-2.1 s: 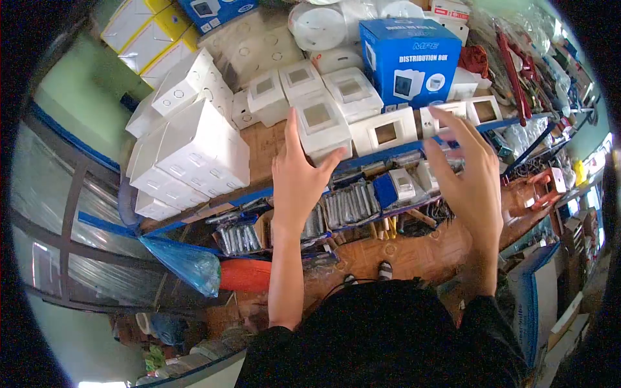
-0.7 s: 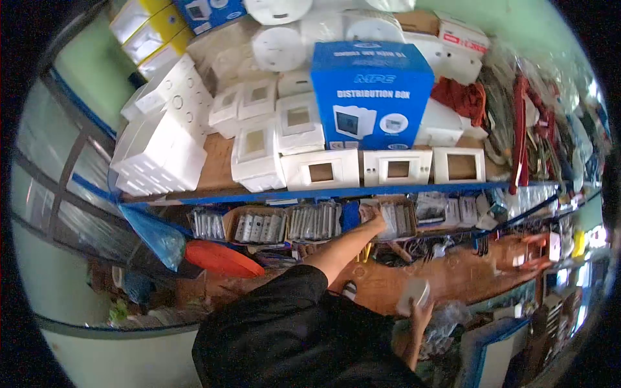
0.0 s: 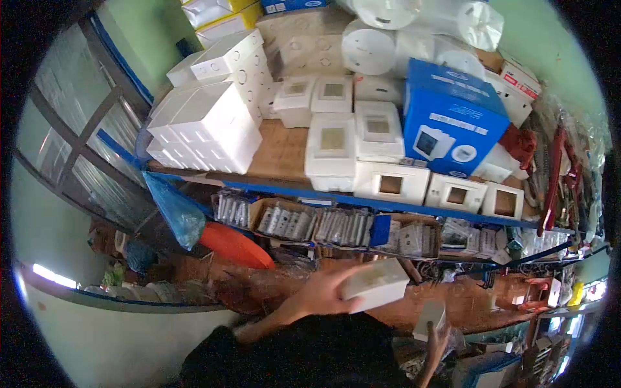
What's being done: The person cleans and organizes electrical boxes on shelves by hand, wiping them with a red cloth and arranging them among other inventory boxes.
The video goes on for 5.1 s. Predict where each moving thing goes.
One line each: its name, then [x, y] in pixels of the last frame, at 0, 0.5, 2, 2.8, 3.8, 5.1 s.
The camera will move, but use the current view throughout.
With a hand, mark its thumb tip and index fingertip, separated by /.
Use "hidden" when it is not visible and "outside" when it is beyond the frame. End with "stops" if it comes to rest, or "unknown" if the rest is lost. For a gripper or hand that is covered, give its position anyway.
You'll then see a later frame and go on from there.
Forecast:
white electrical box with clear window cover: [376, 284] [245, 151] [265, 140] [270, 140] [271, 138] [244, 119]
white electrical box with clear window cover: [429, 319] [352, 287] [302, 158] [310, 143] [311, 141] [278, 119]
left hand: [362, 306]/[367, 264] [267, 172]/[226, 146] [267, 175]/[240, 149] [273, 173]/[240, 148] [268, 172]/[243, 145] [309, 287]/[317, 280]
right hand: [431, 322]/[448, 316] [355, 318]/[371, 262] [266, 188]/[273, 150] [276, 179]/[271, 127] [292, 158]/[284, 122] [353, 377]/[360, 378]

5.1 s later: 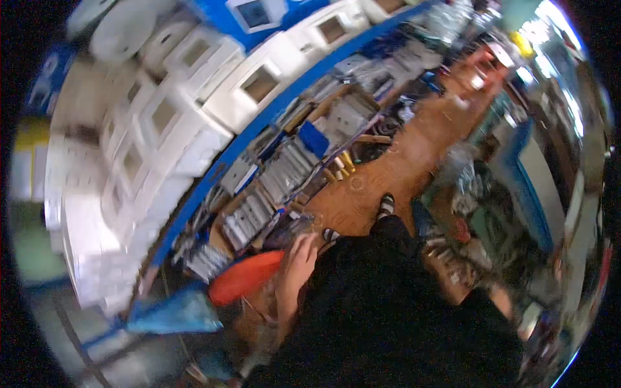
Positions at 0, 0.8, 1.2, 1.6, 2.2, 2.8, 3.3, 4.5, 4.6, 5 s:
left hand: [315, 247]/[314, 235] [350, 222]/[347, 220] [348, 172]/[344, 169] [377, 138]/[375, 140] [433, 68]/[429, 71] [446, 72]/[442, 75] [466, 68]/[464, 71] [479, 44]/[479, 48] [482, 44]/[481, 47] [493, 48]/[493, 51]
right hand: [432, 259]/[436, 253] [443, 212]/[445, 210] [434, 198]/[437, 198] [430, 159]/[432, 161] [454, 128]/[453, 132] [482, 109]/[482, 112] [488, 106]/[488, 109] [509, 76]/[507, 79] stops

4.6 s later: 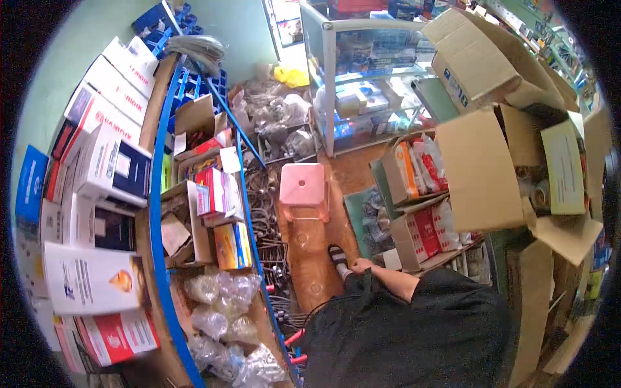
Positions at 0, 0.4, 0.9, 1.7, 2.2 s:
left hand: [291, 310]/[295, 310] [300, 279]/[304, 279] [307, 297]/[310, 297] [332, 190]/[332, 192] [343, 187]/[344, 189]
right hand: [352, 269]/[352, 268] [351, 254]/[351, 253] [361, 242]/[362, 243] [356, 277]/[354, 279] [316, 272]/[312, 274]

